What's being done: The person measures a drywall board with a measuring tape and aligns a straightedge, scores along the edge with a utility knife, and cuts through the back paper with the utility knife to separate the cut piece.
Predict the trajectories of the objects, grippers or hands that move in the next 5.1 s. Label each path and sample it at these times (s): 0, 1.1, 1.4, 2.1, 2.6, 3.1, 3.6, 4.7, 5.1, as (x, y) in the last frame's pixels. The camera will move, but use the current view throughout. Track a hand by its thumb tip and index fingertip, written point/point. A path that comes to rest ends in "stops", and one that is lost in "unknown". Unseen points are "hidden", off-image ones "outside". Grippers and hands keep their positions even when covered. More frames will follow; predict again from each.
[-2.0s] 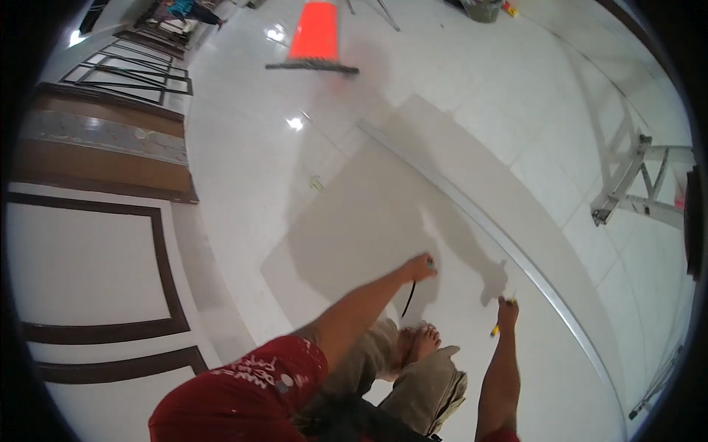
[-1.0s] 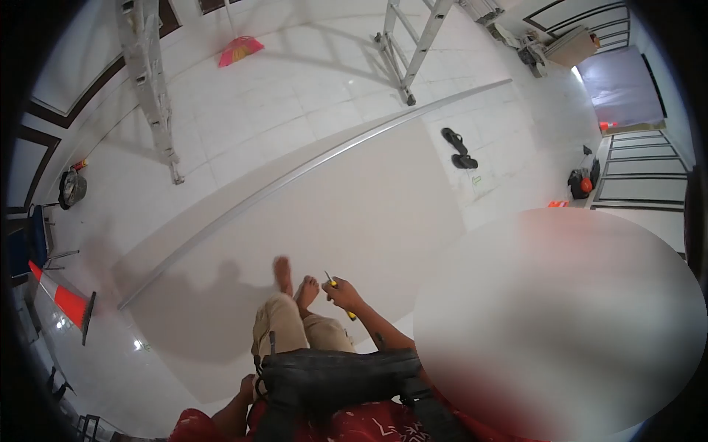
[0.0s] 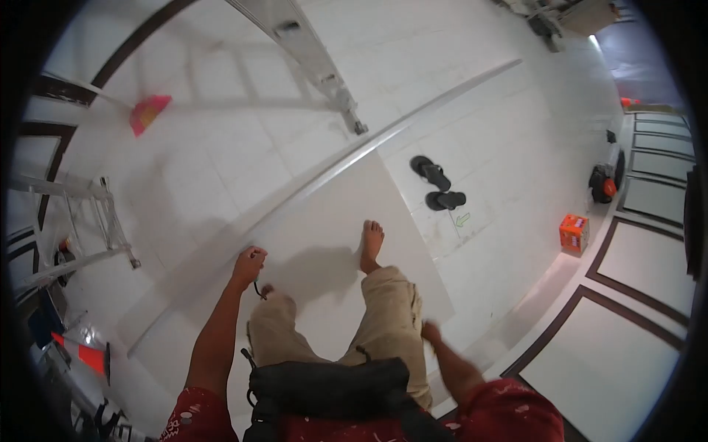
long aluminum straightedge: (321, 180) (326, 187) (335, 199) (360, 190) stops
pink and teal tape measure: (256, 255) (271, 220) (295, 207) (352, 177) (383, 160) (392, 178) stops
yellow and black utility knife: hidden (387, 151) (393, 168) (381, 175) (399, 174) (403, 189) (404, 187) (398, 164) (380, 142)
left hand: (262, 255)/(264, 256) (276, 231)/(271, 217) (285, 229)/(280, 218) (349, 164)/(352, 166) (369, 148)/(368, 150) (365, 135)/(361, 132) (371, 142)/(365, 133) (375, 150)/(365, 135) (374, 150)/(365, 134)
right hand: (417, 325)/(420, 327) (386, 155)/(382, 146) (390, 175)/(389, 164) (365, 176)/(369, 172) (378, 164)/(381, 160) (389, 174)/(388, 177) (390, 171)/(390, 176) (388, 168)/(399, 160) (377, 145)/(380, 145)

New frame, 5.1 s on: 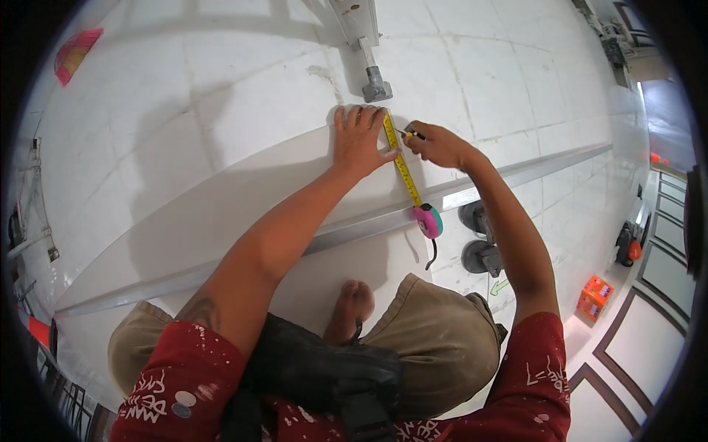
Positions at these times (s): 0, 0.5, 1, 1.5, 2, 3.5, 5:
pink and teal tape measure: (428, 221) (430, 225) (430, 225) (430, 225) (431, 225) (431, 225) (390, 279)
yellow and black utility knife: (414, 136) (401, 126) hidden hidden hidden (442, 140) hidden
left hand: (396, 151)/(384, 110) (397, 150)/(385, 109) (398, 153)/(381, 113) (398, 154)/(381, 112) (397, 153)/(382, 112) (399, 154)/(385, 112) (311, 186)/(312, 164)
right hand: (407, 141)/(412, 142) (406, 126)/(405, 126) (396, 121)/(409, 125) (395, 121)/(412, 127) (395, 122)/(411, 127) (421, 151)/(429, 150) (406, 133)/(405, 126)

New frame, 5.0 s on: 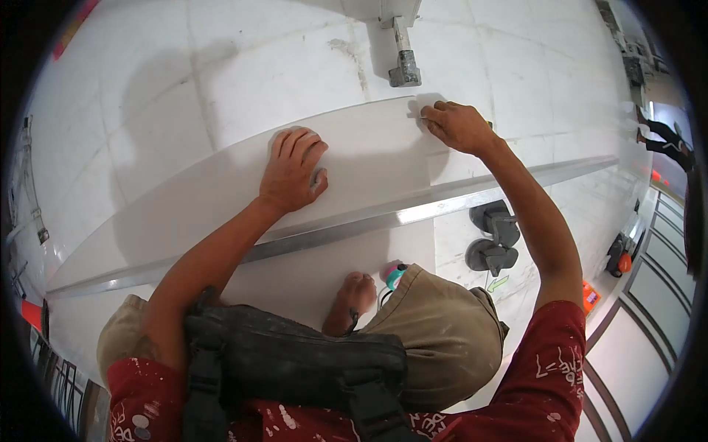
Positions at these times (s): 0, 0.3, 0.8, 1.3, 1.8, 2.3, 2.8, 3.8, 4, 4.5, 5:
long aluminum straightedge: (343, 229) (343, 229) (343, 229) (343, 229) (343, 229) (343, 229) (343, 229) (343, 229) (343, 229) (343, 229) (227, 209)
yellow and black utility knife: hidden hidden (486, 120) (486, 121) (487, 116) (489, 112) (491, 106) (495, 103) (503, 117) (477, 225) hidden
left hand: (321, 171)/(324, 147) (320, 171)/(324, 144) (320, 172)/(324, 144) (320, 172)/(325, 143) (319, 171)/(323, 143) (319, 172)/(323, 144) (321, 171)/(324, 144) (321, 172)/(322, 147) (319, 174)/(321, 148) (174, 255)/(171, 223) (149, 277)/(140, 261)
right hand: (430, 123)/(429, 115) (430, 125)/(426, 115) (428, 123)/(427, 115) (429, 123)/(425, 114) (428, 122)/(425, 114) (432, 120)/(426, 113) (435, 118)/(426, 111) (439, 117)/(430, 111) (438, 121)/(434, 114) (458, 230)/(471, 204) (457, 210)/(459, 186)

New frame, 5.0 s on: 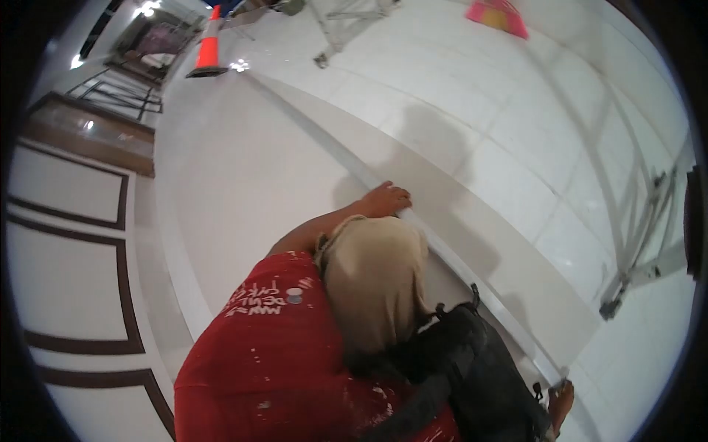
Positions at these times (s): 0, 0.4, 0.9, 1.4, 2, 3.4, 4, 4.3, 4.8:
long aluminum straightedge: (448, 254) (450, 238) (463, 260) (501, 304) (514, 296) (510, 297) (507, 289) (455, 231) (455, 231)
yellow and black utility knife: hidden hidden hidden (583, 383) (592, 363) (592, 359) (588, 360) (550, 427) hidden
left hand: (397, 216)/(408, 203) (405, 207)/(412, 191) (406, 199)/(414, 184) (414, 206)/(430, 192) (416, 188)/(434, 173) (409, 183)/(429, 172) (410, 182)/(430, 169) (409, 185)/(434, 164) (184, 351)/(192, 337)
right hand: (552, 392)/(566, 381) (567, 380)/(580, 367) (570, 382)/(586, 373) (576, 381)/(592, 372) (588, 362)/(604, 351) (588, 358)/(603, 346) (586, 355)/(604, 343) (560, 396)/(562, 398) outside

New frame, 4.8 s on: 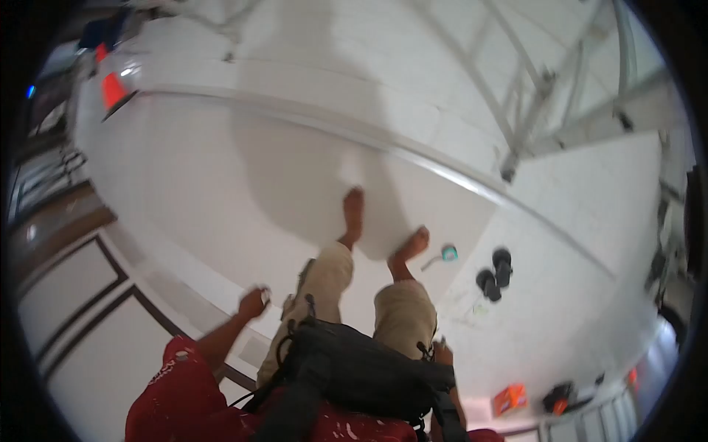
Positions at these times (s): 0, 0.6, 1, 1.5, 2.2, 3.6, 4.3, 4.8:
long aluminum straightedge: (393, 149) (393, 149) (393, 149) (393, 149) (283, 108) (252, 108) stops
left hand: (272, 302)/(270, 292) (256, 342)/(258, 339) (198, 299)/(201, 296) (173, 175)/(179, 181) (224, 112)/(230, 92) (220, 106)/(223, 94) stops
right hand: (436, 339)/(434, 344) (413, 305)/(415, 311) (301, 242)/(309, 251) (253, 162)/(261, 168) (358, 151)/(371, 133) (378, 142)/(385, 142) (400, 159)/(405, 156) (402, 166)/(407, 161)

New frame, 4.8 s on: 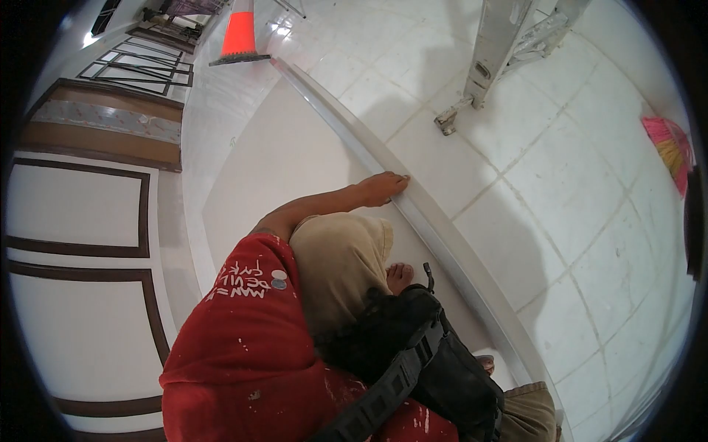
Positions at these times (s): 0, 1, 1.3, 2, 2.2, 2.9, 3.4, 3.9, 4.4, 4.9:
long aluminum straightedge: (447, 263) (510, 359) (520, 367) (464, 283) (449, 264) (455, 237) (455, 237) (455, 237) (455, 237) (307, 97)
yellow and black utility knife: hidden (547, 426) (548, 426) hidden hidden (466, 168) (419, 128) (385, 102) (383, 102) (356, 87)
left hand: (389, 199)/(408, 178) (385, 186)/(400, 174) (380, 187)/(401, 178) (381, 196)/(397, 181) (370, 199)/(384, 165) (315, 192)/(306, 181) (298, 143)/(286, 136) (296, 142)/(284, 134) (295, 142)/(284, 136) (288, 79)/(284, 81)
right hand: (545, 434)/(552, 428) (544, 428)/(557, 423) (543, 428)/(557, 422) (544, 427)/(556, 418) (549, 429)/(559, 424) (455, 182)/(463, 164) (372, 103)/(397, 78) (369, 101)/(394, 74) (372, 101)/(391, 72) (345, 80)/(367, 71)

